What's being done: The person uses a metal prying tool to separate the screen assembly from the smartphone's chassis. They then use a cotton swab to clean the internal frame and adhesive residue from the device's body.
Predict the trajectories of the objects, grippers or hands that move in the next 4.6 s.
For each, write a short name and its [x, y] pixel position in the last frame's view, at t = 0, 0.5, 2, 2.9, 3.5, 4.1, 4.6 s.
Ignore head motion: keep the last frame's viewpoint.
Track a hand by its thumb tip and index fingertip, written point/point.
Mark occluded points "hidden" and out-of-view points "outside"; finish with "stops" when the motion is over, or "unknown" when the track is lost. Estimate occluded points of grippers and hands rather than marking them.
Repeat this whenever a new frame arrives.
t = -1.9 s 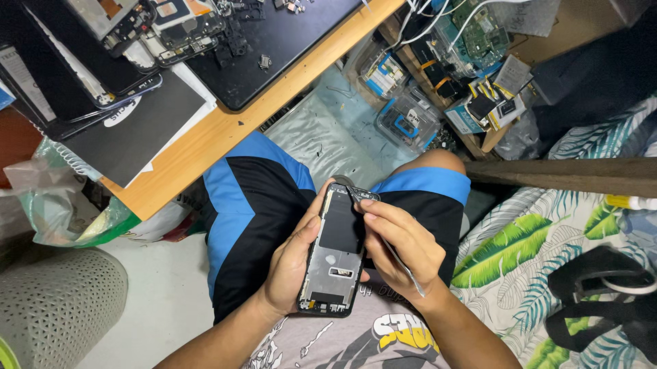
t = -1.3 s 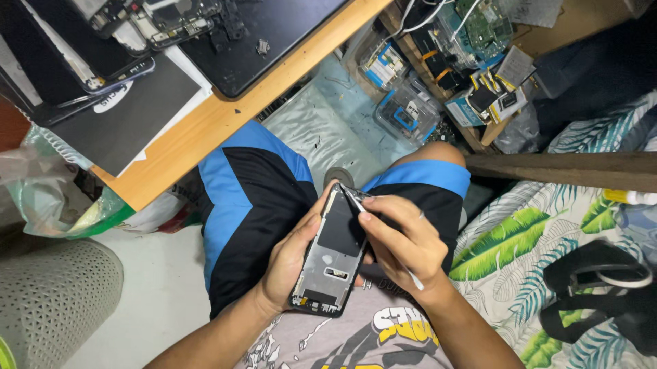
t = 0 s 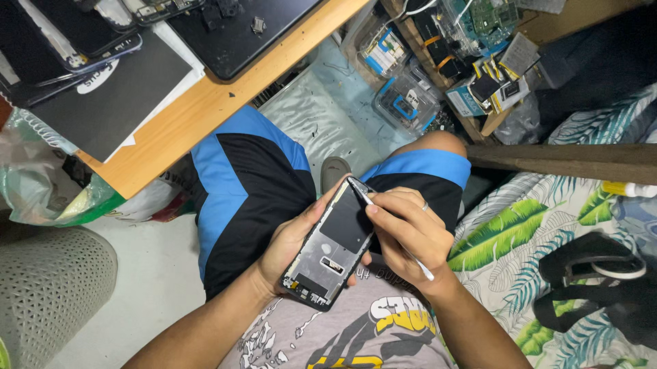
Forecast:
opened smartphone chassis: [334, 244] [332, 244] [331, 242] [334, 245] [322, 257] [316, 255] [316, 249]
thin metal prying tool: [391, 230] [391, 232] [383, 245] [384, 237] [364, 214] [356, 224] [389, 188]
left hand: [317, 199]/[353, 179] [317, 199]/[354, 179] [316, 195]/[358, 188] [305, 187]/[364, 190] [303, 195]/[371, 223] [310, 195]/[366, 234] [307, 190]/[366, 228]
right hand: [371, 218]/[373, 205] [369, 215]/[372, 205] [363, 238]/[358, 224] [359, 226]/[356, 208] [344, 219]/[330, 210] [342, 223]/[336, 216] [356, 193]/[355, 187]

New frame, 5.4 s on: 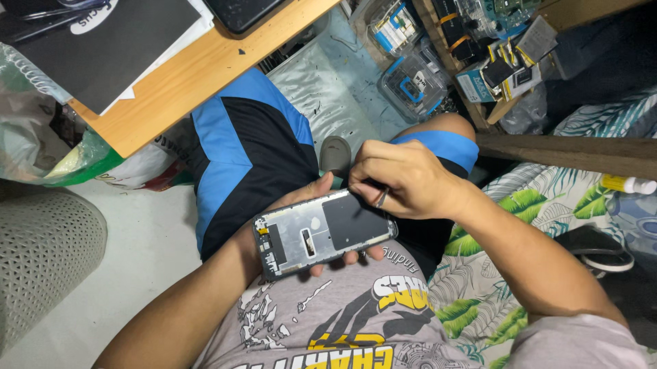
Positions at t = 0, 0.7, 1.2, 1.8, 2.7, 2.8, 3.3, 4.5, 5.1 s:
opened smartphone chassis: [325, 232] [326, 214] [340, 223] [318, 212] [327, 223] [327, 221] [323, 222] [280, 113] [280, 119]
thin metal prying tool: [385, 193] [398, 141] outside [156, 115] [388, 181] [387, 194] [381, 198] [393, 178] hidden
left hand: [323, 169]/[374, 209] [320, 162]/[369, 193] [341, 170]/[376, 187] [312, 166]/[361, 181] [328, 172]/[374, 209] [329, 170]/[374, 203] [330, 172]/[371, 218] [225, 83]/[299, 64] [228, 91]/[299, 72]
right hand: [358, 191]/[360, 183] [356, 127]/[359, 130] outside [121, 111]/[90, 96] [366, 183]/[368, 175] [364, 184]/[367, 175] [359, 181]/[364, 174] [366, 170]/[359, 179] [333, 166]/[325, 173]

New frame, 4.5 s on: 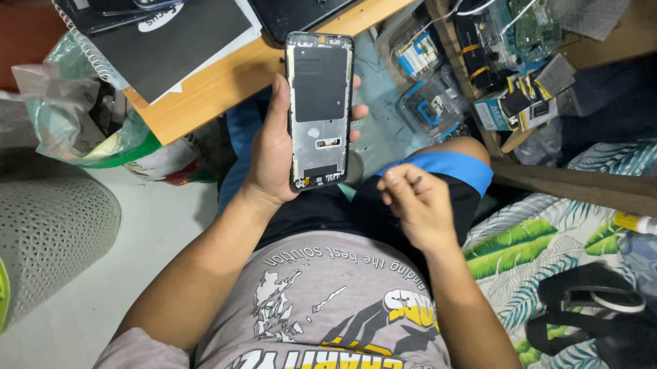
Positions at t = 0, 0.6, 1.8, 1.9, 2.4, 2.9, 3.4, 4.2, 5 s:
opened smartphone chassis: [319, 111] [318, 117] [328, 109] [332, 111] [329, 124] [333, 132] [342, 142] [329, 143] [329, 148]
thin metal prying tool: [416, 184] hidden [384, 190] [381, 190] [391, 175] [416, 144] [412, 134] [406, 116] hidden
left hand: [273, 77]/[341, 66] [274, 86]/[339, 74] [280, 79]/[349, 69] [283, 81]/[353, 73] [284, 89]/[354, 87] [295, 101]/[352, 95] [323, 125]/[354, 112] [297, 115]/[344, 112] [304, 124]/[342, 119]
right hand: [389, 174]/[381, 183] [359, 168]/[350, 174] [354, 176]/[357, 176] [346, 178]/[354, 173] [346, 181]/[357, 166] [380, 130]/[379, 132] [372, 90]/[374, 95] [367, 109]/[364, 107] [363, 108]/[364, 112]

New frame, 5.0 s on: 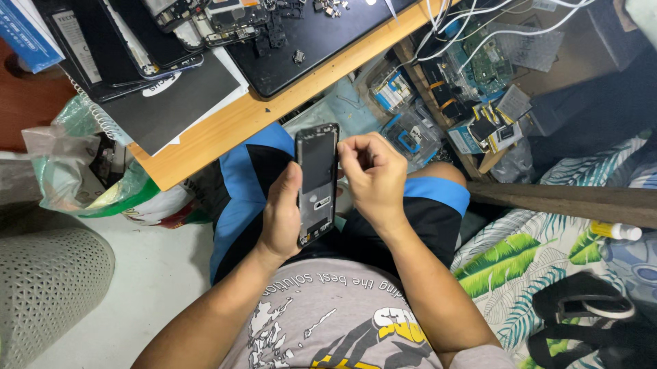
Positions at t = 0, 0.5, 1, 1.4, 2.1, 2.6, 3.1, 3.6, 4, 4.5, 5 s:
opened smartphone chassis: [316, 184] [317, 188] [318, 182] [314, 207] [334, 203] stops
thin metal prying tool: hidden hidden hidden [294, 183] [372, 184] [369, 187] [419, 150] [390, 170] [379, 183] [379, 188] [308, 201]
left hand: [292, 165]/[326, 158] [288, 165]/[331, 166] [284, 159]/[338, 167] [294, 163]/[334, 164] [312, 173]/[353, 182] [313, 171]/[356, 183] [308, 167]/[358, 175] [313, 174]/[354, 184] [315, 174]/[356, 184] [318, 179]/[353, 189] [302, 169]/[354, 173]
right hand: [344, 146]/[346, 150] [353, 145]/[355, 148] [93, 201]/[69, 177] [276, 170]/[262, 160] [369, 169]/[369, 156] [367, 168]/[369, 157] [385, 147]/[386, 144] [366, 159]/[369, 154] [368, 164]/[369, 154] [373, 175]/[371, 163] [384, 137]/[384, 141]

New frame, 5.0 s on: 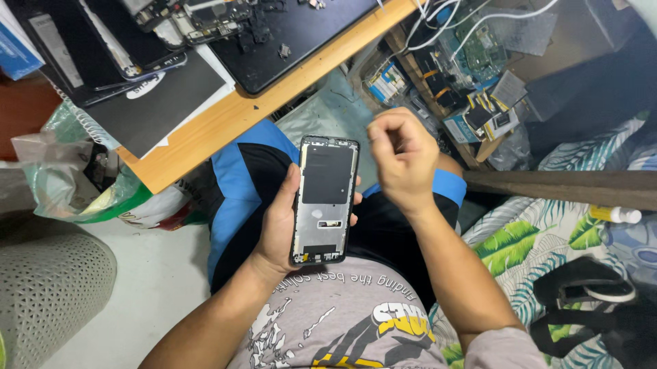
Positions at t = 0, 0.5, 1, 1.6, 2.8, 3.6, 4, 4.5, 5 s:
opened smartphone chassis: [325, 199] [325, 193] [318, 182] [324, 187] [330, 216] stops
thin metal prying tool: [296, 195] [199, 217] [73, 246] [388, 151] [388, 204] [385, 202] [394, 203] [389, 206] [382, 206]
left hand: [290, 164]/[343, 166] [294, 164]/[342, 170] [288, 155]/[340, 163] [298, 155]/[343, 158] [295, 164]/[339, 143] [296, 163]/[338, 145] stops
right hand: [372, 126]/[372, 131] [353, 131]/[355, 130] [101, 206]/[61, 192] [351, 143]/[356, 125] [373, 188]/[380, 181] [372, 185]/[374, 178] [376, 184]/[377, 178] [373, 189]/[375, 183] [369, 190]/[370, 184]

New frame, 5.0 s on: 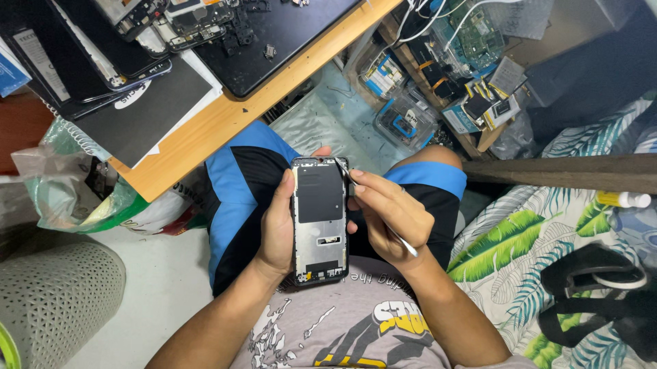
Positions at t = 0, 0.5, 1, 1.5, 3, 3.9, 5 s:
thin metal prying tool: [375, 207] [380, 206] [382, 207] [382, 207] [387, 201] [399, 187] [382, 212]
left hand: [285, 170]/[328, 150] [286, 170]/[329, 151] [288, 170]/[332, 153] [285, 169]/[328, 151] [287, 167]/[331, 152] [293, 166]/[336, 154] [298, 177]/[329, 153]
right hand: [361, 191]/[361, 185] [366, 190]/[365, 185] [367, 193]/[366, 187] [368, 191]/[368, 187] [367, 188]/[366, 181] [375, 181]/[372, 175] [365, 186]/[367, 184]

